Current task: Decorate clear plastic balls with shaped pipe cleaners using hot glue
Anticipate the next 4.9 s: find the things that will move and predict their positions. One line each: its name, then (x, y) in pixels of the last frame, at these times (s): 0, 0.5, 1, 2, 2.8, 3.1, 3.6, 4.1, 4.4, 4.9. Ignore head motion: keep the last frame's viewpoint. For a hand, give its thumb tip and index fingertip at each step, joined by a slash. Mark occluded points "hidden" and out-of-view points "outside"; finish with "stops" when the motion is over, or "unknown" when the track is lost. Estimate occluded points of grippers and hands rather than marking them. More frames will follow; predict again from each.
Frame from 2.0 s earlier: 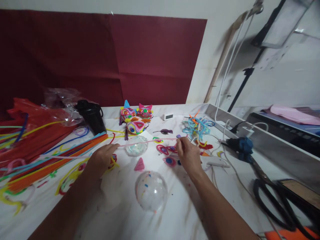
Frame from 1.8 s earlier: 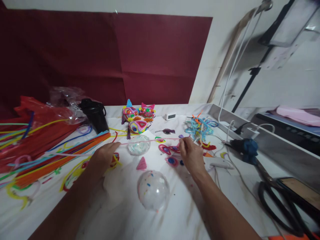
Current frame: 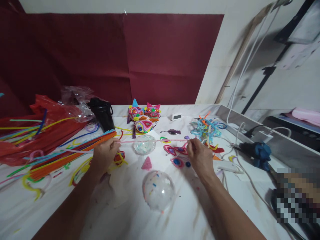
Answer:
light pink pipe cleaner: (160, 141) (159, 134) (164, 133) (162, 140) (158, 159) (162, 159) (164, 160) (154, 161) (152, 163) (157, 158)
left hand: (118, 144)/(120, 143) (118, 140)/(119, 138) (119, 142)/(122, 143) (123, 147)/(127, 149) (136, 172)/(143, 168) (134, 163)/(140, 161) (138, 164)/(142, 162) (138, 171)/(144, 164) (139, 172)/(145, 165) (135, 163)/(140, 164)
right hand: (189, 142)/(187, 145) (189, 144)/(187, 146) (192, 144)/(190, 146) (173, 153)/(172, 140) (170, 158)/(164, 152) (176, 164)/(172, 162) (182, 169)/(177, 165) (171, 167)/(163, 161) (167, 171)/(158, 164) (172, 165)/(167, 163)

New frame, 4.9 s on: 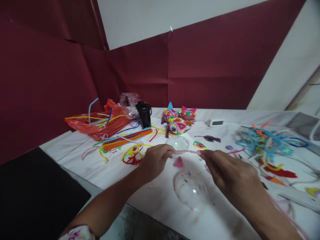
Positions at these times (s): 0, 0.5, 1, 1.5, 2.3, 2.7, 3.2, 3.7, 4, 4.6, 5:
light pink pipe cleaner: (193, 151) (198, 150) (193, 151) (192, 149) (197, 148) (195, 149) (195, 148) (196, 150) (196, 150) (197, 148) (198, 145)
left hand: (172, 151)/(175, 154) (190, 155)/(191, 159) (188, 149)/(187, 150) (187, 144)/(188, 145) (195, 143)/(194, 146) (192, 143)/(192, 147) (192, 140)/(192, 145) (194, 144)/(195, 151) (194, 145)/(194, 150) (194, 143)/(191, 148) (194, 142)/(193, 145)
right hand: (208, 160)/(203, 158) (208, 153)/(203, 152) (201, 157)/(197, 159) (198, 158)/(195, 159) (200, 156)/(198, 161) (198, 157)/(198, 163) (198, 156)/(197, 158) (200, 155)/(197, 151) (202, 155)/(200, 155) (204, 153)/(200, 152) (202, 149)/(201, 153)

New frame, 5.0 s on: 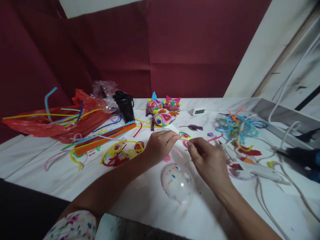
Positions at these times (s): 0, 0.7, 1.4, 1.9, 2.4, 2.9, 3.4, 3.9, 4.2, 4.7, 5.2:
light pink pipe cleaner: (184, 139) (176, 146) (179, 152) (169, 152) (178, 140) (179, 144) (180, 146) (180, 147) (181, 149) (185, 146) (184, 145)
left hand: (179, 136)/(179, 140) (172, 127)/(173, 130) (186, 138)/(178, 132) (179, 132)/(177, 139) (183, 141)/(180, 138) (186, 144)/(178, 144) (189, 148)/(177, 145) (189, 151)/(180, 151) (187, 152)/(181, 153) (183, 153)/(185, 148) (188, 148)/(184, 150)
right hand: (188, 144)/(187, 147) (178, 140)/(180, 140) (178, 139)/(181, 137) (180, 140)/(178, 142) (185, 140)/(181, 140) (183, 144)/(183, 144) (184, 145)/(183, 144) (181, 147)/(182, 148) (182, 147)/(182, 151) (186, 143)/(187, 147) (186, 142)/(187, 146)

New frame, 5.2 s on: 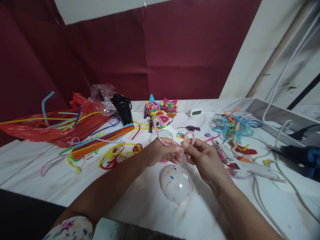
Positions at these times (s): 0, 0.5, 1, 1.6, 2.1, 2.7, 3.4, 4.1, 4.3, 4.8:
light pink pipe cleaner: (181, 146) (181, 145) (182, 145) (183, 144) (184, 140) (185, 138) (188, 138) (187, 139) stops
left hand: (185, 149)/(182, 151) (184, 148)/(179, 149) (184, 149)/(180, 151) (186, 146)/(174, 143) (186, 148)/(182, 144) (183, 147)/(181, 144) (180, 142)/(179, 141) (183, 142)/(181, 145) (182, 141)/(180, 145) (184, 146)/(179, 151)
right hand: (182, 143)/(184, 147) (181, 143)/(183, 146) (180, 148)/(182, 149) (181, 149)/(184, 151) (183, 146)/(185, 149) (182, 146)/(183, 151) (183, 147)/(186, 142) (183, 144)/(186, 143) stops

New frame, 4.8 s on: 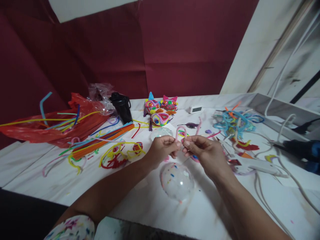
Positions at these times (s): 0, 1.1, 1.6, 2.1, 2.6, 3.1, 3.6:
light pink pipe cleaner: (185, 137) (179, 143) (166, 153) (153, 179) (135, 156) (97, 143) (98, 140)
left hand: (183, 143)/(179, 148) (176, 149)/(175, 149) (156, 162)/(160, 165) (150, 194)/(151, 199) (124, 168)/(124, 172) (102, 147)/(97, 153) (127, 154)/(128, 152)
right hand: (183, 142)/(184, 141) (184, 143)/(182, 141) (177, 155)/(169, 152) (167, 174)/(153, 177) (173, 179)/(162, 178) (200, 166)/(196, 161) (187, 188)/(184, 163)

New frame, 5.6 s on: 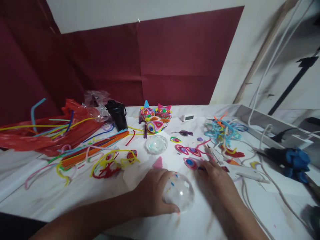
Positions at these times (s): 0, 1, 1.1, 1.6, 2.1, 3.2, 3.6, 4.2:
small dark blue disc: (202, 169) (191, 169) (189, 169) (183, 179) (186, 179) (204, 160) (202, 157) (202, 157)

